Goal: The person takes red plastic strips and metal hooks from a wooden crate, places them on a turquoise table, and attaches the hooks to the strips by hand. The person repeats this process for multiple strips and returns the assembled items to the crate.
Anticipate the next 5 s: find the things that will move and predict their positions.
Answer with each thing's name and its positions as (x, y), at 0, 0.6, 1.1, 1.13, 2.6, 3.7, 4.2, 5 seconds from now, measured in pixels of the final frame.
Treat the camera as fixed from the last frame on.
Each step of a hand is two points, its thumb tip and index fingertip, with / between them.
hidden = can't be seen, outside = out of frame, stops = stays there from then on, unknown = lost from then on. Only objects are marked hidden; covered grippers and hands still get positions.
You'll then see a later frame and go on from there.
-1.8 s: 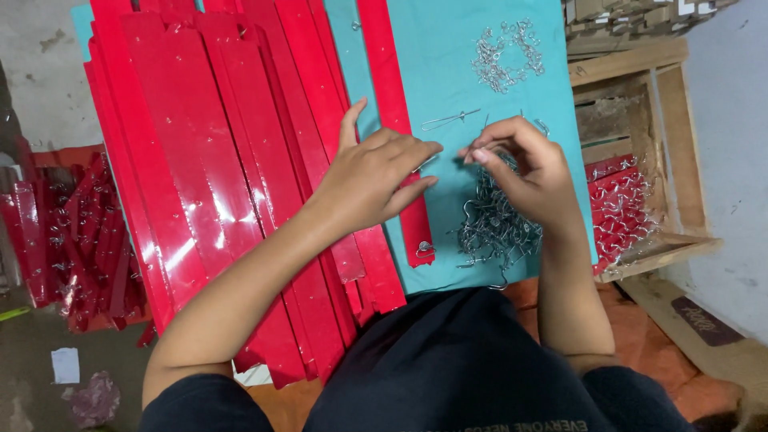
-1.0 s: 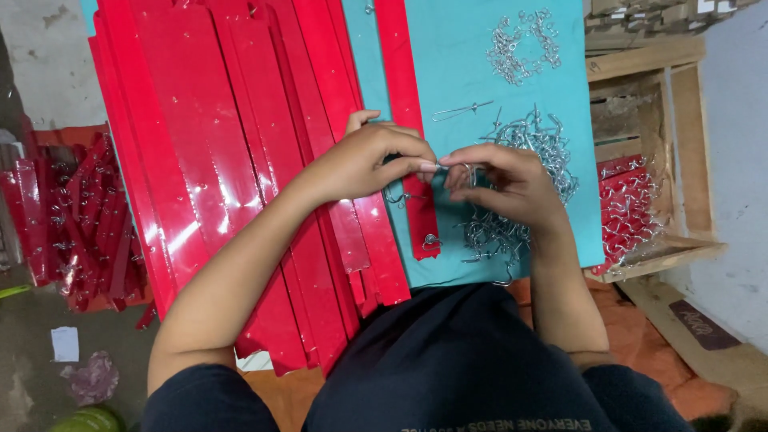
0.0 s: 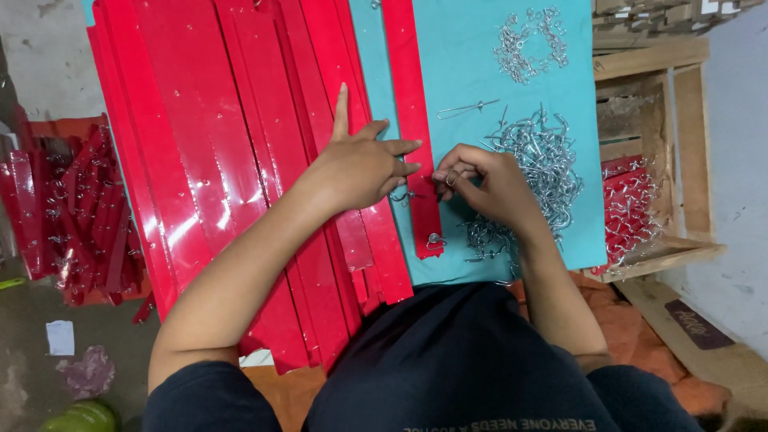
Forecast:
metal hook: (446, 180) (429, 173) (433, 174) (433, 174) (423, 179) stops
metal hook: hidden hidden hidden hidden (431, 106) (417, 95) hidden hidden
metal hook: hidden hidden hidden hidden hidden hidden (510, 105) (483, 103)
left hand: (397, 184)/(412, 172) (401, 183)/(409, 161) (414, 203)/(406, 185) (413, 203)/(406, 186) (388, 130)/(403, 106) (397, 134)/(403, 77) (402, 145)/(422, 95) (433, 135)/(441, 89)
right hand: (444, 177)/(436, 177) (427, 173)/(431, 177) (437, 189)/(434, 174) (441, 188)/(436, 172) (440, 99)/(431, 95) (424, 101)/(421, 98) (506, 114)/(508, 105) (486, 86)/(485, 93)

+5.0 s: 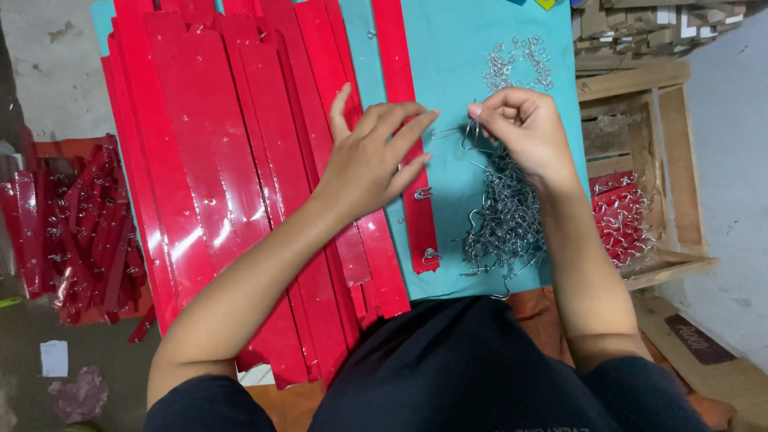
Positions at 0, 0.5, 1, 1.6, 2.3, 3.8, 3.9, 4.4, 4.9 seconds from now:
metal hook: (473, 126) (420, 128) (410, 44) (405, 41) (398, 54) (407, 79) stops
metal hook: hidden hidden hidden hidden hidden (522, 109) (538, 98) (544, 99) (427, 161)
left hand: (427, 156)/(433, 115) (412, 144)/(407, 152) (406, 159)/(402, 109) (403, 167)/(404, 124) (402, 168)/(403, 127) (407, 170)/(406, 131) (406, 170)/(405, 131) (404, 161)/(403, 128) (436, 170)/(415, 160)
right hand: (476, 110)/(475, 117) (422, 131)/(415, 107) (407, 39)/(410, 41) (405, 34)/(405, 37) (407, 50)/(398, 54) (529, 109)/(537, 100) (548, 98)/(559, 88) (552, 102)/(557, 106) (427, 169)/(423, 158)

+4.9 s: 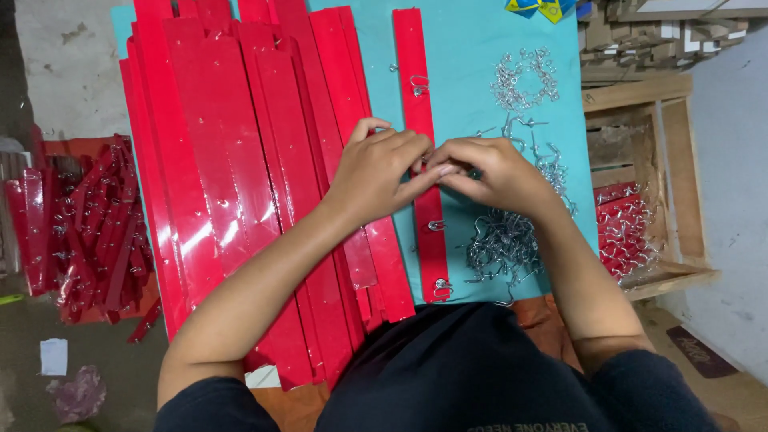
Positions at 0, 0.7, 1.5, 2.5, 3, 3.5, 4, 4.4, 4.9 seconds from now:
red plastic strip with hooks: (422, 156) (422, 156) (422, 156) (423, 166) (429, 166) (432, 166) (427, 166) (438, 157) (456, 134)
metal hook: (437, 226) (437, 226) (437, 226) (437, 226) (444, 249) (447, 261) (444, 258) (443, 243) (454, 222)
metal hook: (409, 133) (409, 133) (409, 133) (409, 133) (439, 186) (454, 233) (458, 219) (464, 201) (503, 199)
metal hook: (419, 85) (419, 85) (419, 85) (419, 85) (430, 87) (441, 90) (433, 90) (446, 71) (485, 26)
metal hook: (436, 166) (423, 93) (422, 12) (415, 25) outside outside (422, 1) hidden hidden
left hand: (445, 175)/(424, 165) (400, 116)/(404, 129) (412, 168)/(435, 150) (420, 149)/(416, 112) (424, 98)/(390, 73) (445, 79)/(409, 104) (437, 79)/(416, 100) (435, 134)/(410, 95) (462, 233)/(439, 194)
right hand: (436, 174)/(432, 163) (415, 110)/(412, 102) (425, 10)/(424, 10) outside/(417, 12) outside unknown

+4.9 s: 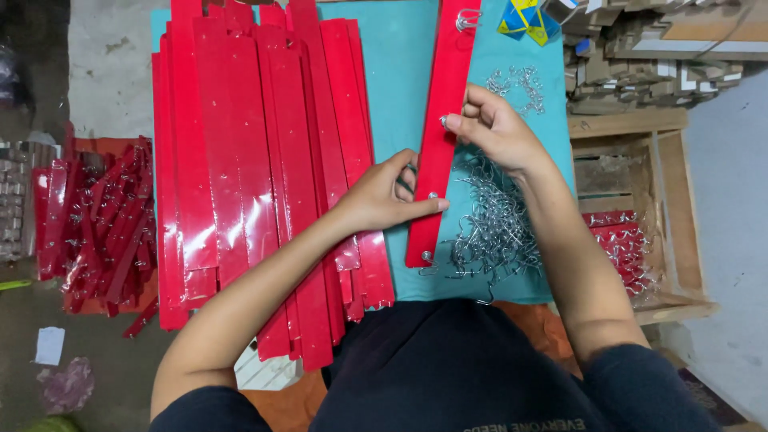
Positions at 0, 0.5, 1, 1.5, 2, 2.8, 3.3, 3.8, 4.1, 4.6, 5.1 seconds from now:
red plastic strip with hooks: (440, 118) (462, 115) (496, 141) (608, 230) (714, 286) (604, 198) (595, 197) (598, 200) (599, 204) (610, 204) (613, 203)
metal hook: (434, 199) (430, 212) (443, 219) (531, 271) (636, 292) (574, 203) (564, 201) (563, 209) (564, 213) (572, 215) (578, 213)
metal hook: (448, 122) (462, 139) (502, 154) (631, 237) (744, 294) (625, 195) (613, 194) (610, 199) (612, 203) (620, 203) (628, 202)
metal hook: (467, 20) (495, 49) (553, 76) (686, 187) outside (646, 191) (632, 194) (631, 196) (634, 199) (642, 199) (649, 197)
metal hook: hidden hidden hidden hidden outside (681, 186) (662, 191) (661, 190) (664, 193) (673, 192) (680, 191)
left hand: (441, 208)/(423, 175) (434, 220)/(424, 185) (455, 223)/(446, 193) (566, 283)/(553, 249) (720, 313)/(691, 296) (598, 196)/(589, 189) (583, 190)/(578, 186) (582, 197)/(577, 192) (581, 201)/(577, 197) (613, 205)/(604, 192) (605, 210)/(599, 197)
right hand: (445, 118)/(445, 111) outside (644, 38)/(624, 37) (725, 201)/(729, 191) (762, 279)/(760, 273) (619, 197)/(624, 200) (625, 206)/(633, 203) (637, 219)/(632, 219) (642, 217)/(635, 218) (640, 218)/(633, 221) (651, 211)/(655, 214)

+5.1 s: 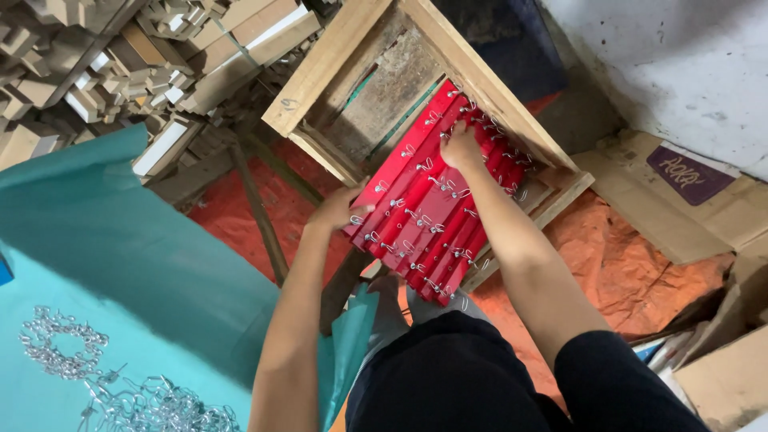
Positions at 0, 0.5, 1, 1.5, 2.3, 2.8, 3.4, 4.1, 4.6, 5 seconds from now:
red plastic strip with hooks: (402, 154) (385, 159) (385, 159) (385, 159) (385, 159) (385, 159) (385, 159) hidden hidden hidden
left hand: (374, 208)/(369, 181) (336, 202)/(340, 189) (198, 385)/(202, 357) outside outside outside outside outside outside outside
right hand: (441, 140)/(456, 127) (392, 182)/(391, 167) (186, 404)/(185, 388) outside outside outside outside outside outside outside

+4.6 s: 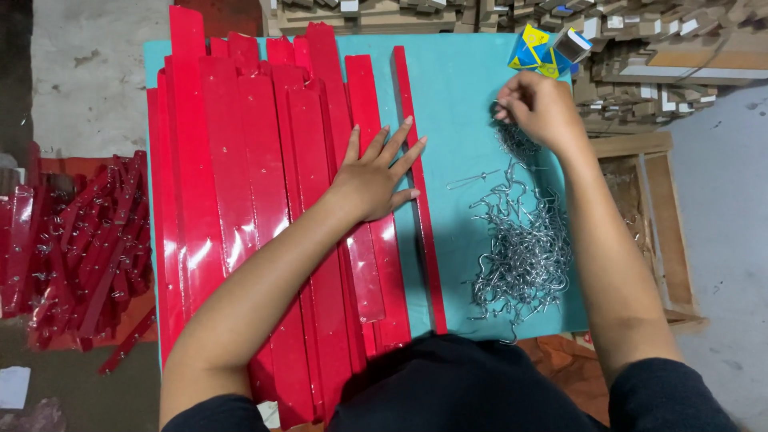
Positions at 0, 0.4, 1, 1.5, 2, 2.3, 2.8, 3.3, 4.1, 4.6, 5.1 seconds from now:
small metal screw eye: (498, 113) (402, 91) (404, 88) (402, 96) stops
right hand: (506, 98)/(502, 102) (411, 88)/(407, 90) (412, 94)/(409, 92) (411, 96)/(402, 93) (401, 88)/(411, 96) (403, 99)/(397, 90) (399, 95)/(407, 98) (398, 94)/(413, 98) (402, 91)/(413, 97) (404, 99)/(408, 89) (400, 94)/(412, 92)

